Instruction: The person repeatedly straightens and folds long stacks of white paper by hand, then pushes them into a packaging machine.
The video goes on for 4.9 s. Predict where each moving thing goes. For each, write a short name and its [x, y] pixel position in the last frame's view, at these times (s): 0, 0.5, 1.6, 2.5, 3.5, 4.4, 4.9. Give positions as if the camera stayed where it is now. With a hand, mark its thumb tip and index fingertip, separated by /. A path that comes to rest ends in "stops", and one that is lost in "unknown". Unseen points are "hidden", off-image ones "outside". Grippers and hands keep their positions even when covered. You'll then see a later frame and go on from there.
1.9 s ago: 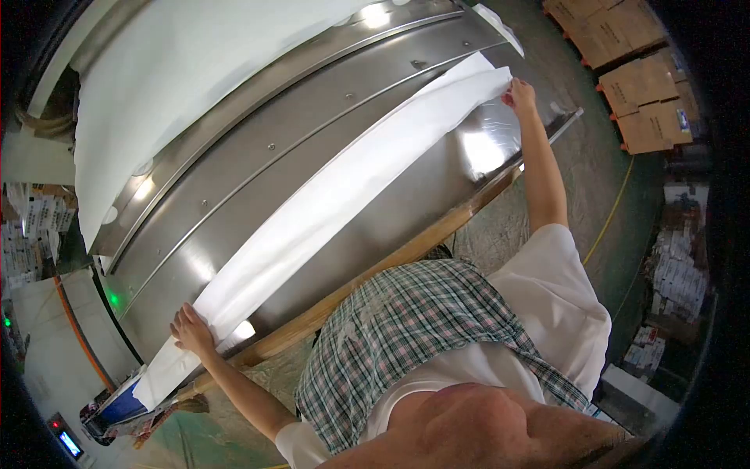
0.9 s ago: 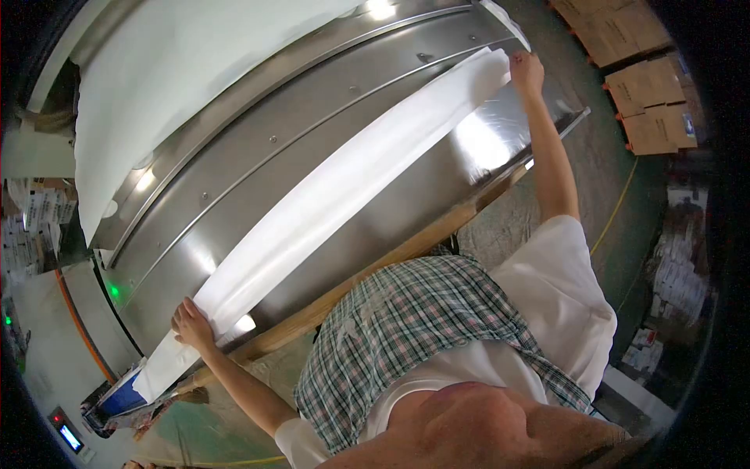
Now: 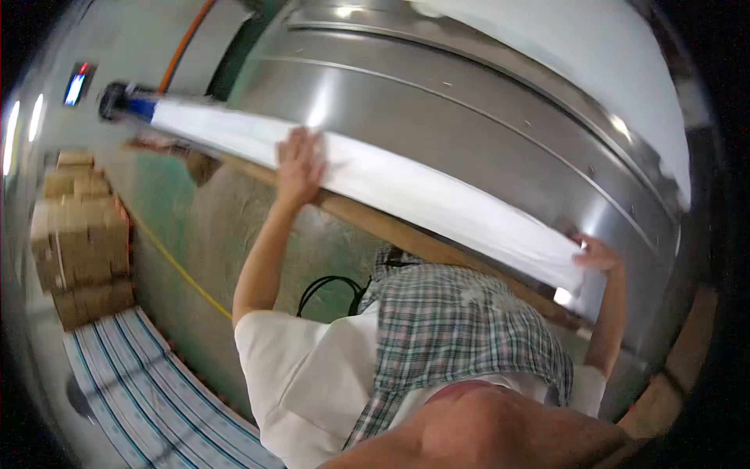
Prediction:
long white paper stack: [352, 170] [288, 147] [135, 78] [135, 78] [135, 78] hidden hidden
long white paper stack: hidden hidden hidden [406, 3] [424, 15] [536, 68] [529, 72]
left hand: [321, 158]/[317, 134] [332, 168]/[327, 147] outside outside [351, 25]/[358, 1] [328, 27]/[338, 4] [326, 10]/outside
right hand: [574, 261]/[574, 240] [446, 201]/[452, 188] [444, 114]/[449, 113] [446, 119]/[451, 115] [385, 0]/[396, 4] [634, 155]/[629, 126] [644, 158]/[656, 143]

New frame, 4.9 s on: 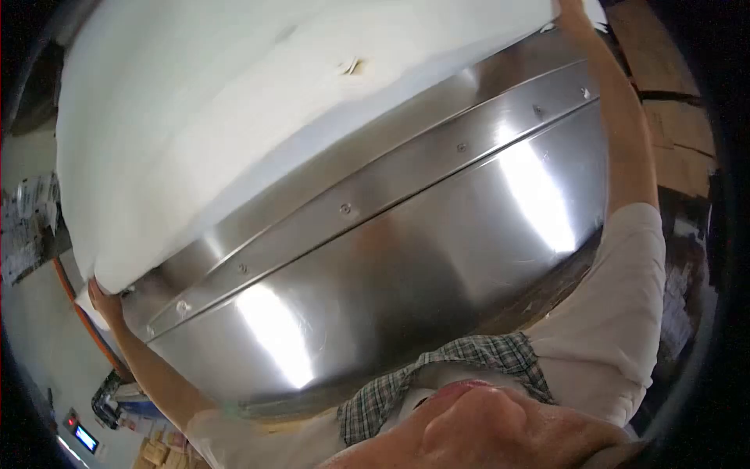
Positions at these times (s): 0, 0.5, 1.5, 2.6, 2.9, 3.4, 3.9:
long white paper stack: [305, 115] [335, 313] [393, 330] [317, 389] [286, 388] [269, 401] [253, 398]
left hand: [112, 283]/[93, 273] [118, 370]/[97, 367] [193, 389]/[185, 368] [243, 399]/[231, 392] [188, 398]/[176, 393] [236, 420]/[223, 414] [235, 416]/[217, 410]
right hand: [540, 16]/outside [635, 108]/[644, 82] [612, 178]/[595, 151] [405, 373]/[391, 374] [369, 380]/[351, 380] [229, 406]/[223, 397] [217, 398]/[214, 387]

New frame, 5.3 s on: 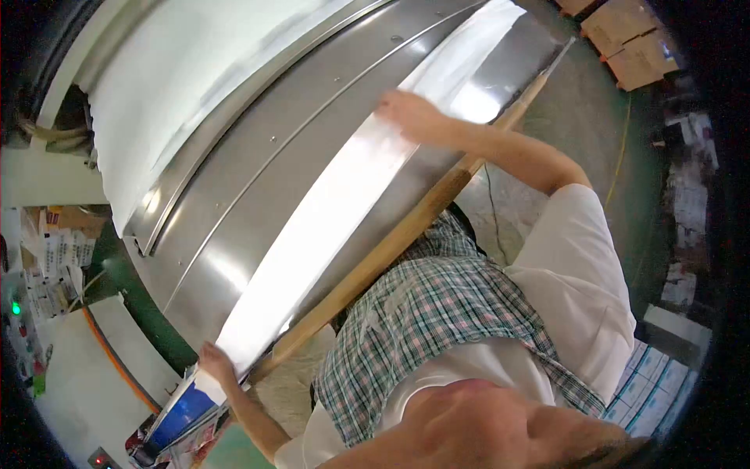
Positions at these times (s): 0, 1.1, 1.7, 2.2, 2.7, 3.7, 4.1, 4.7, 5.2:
long white paper stack: [352, 188] [368, 140] [351, 211] [358, 223] [330, 226] [277, 306] [239, 352] [131, 425] [131, 425]
left hand: [207, 343]/[209, 345] [265, 235]/[252, 247] [368, 164]/[341, 165] [436, 116]/[416, 105] [405, 98]/[389, 88] [372, 188]/[362, 179] [311, 264]/[311, 245] [219, 272]/[213, 259] [133, 221]/[136, 218]
right hand: [398, 123]/[383, 116] [469, 10]/[467, 4] [462, 73]/[442, 65] [429, 110]/[414, 101] [432, 131]/[422, 133] [424, 117]/[433, 113] [435, 138]/[440, 122] [435, 143]/[415, 120] [442, 137]/[438, 113]

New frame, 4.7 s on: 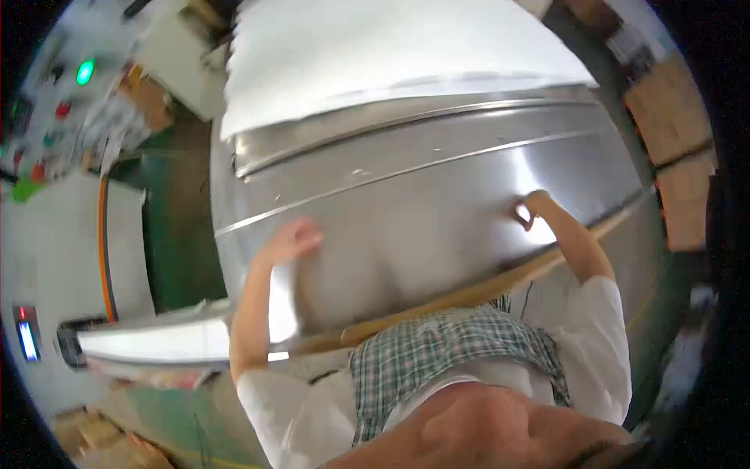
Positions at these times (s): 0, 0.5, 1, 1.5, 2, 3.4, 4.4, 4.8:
long white paper stack: hidden hidden hidden hidden hidden [360, 92] [417, 80] [466, 68]
left hand: [318, 241]/[313, 226] [245, 141]/[248, 140] [252, 132]/[253, 133] [238, 148]/[239, 145] [223, 126]/[217, 128] [325, 104]/[308, 89] [305, 132]/[292, 101] [285, 147]/[273, 113]
right hand: [532, 236]/[522, 210] [536, 234]/[541, 213] [536, 233]/[543, 213] [536, 232]/[542, 213] [539, 236]/[542, 214] [527, 225]/[532, 210] [450, 62]/[454, 51] [554, 77]/[534, 55]

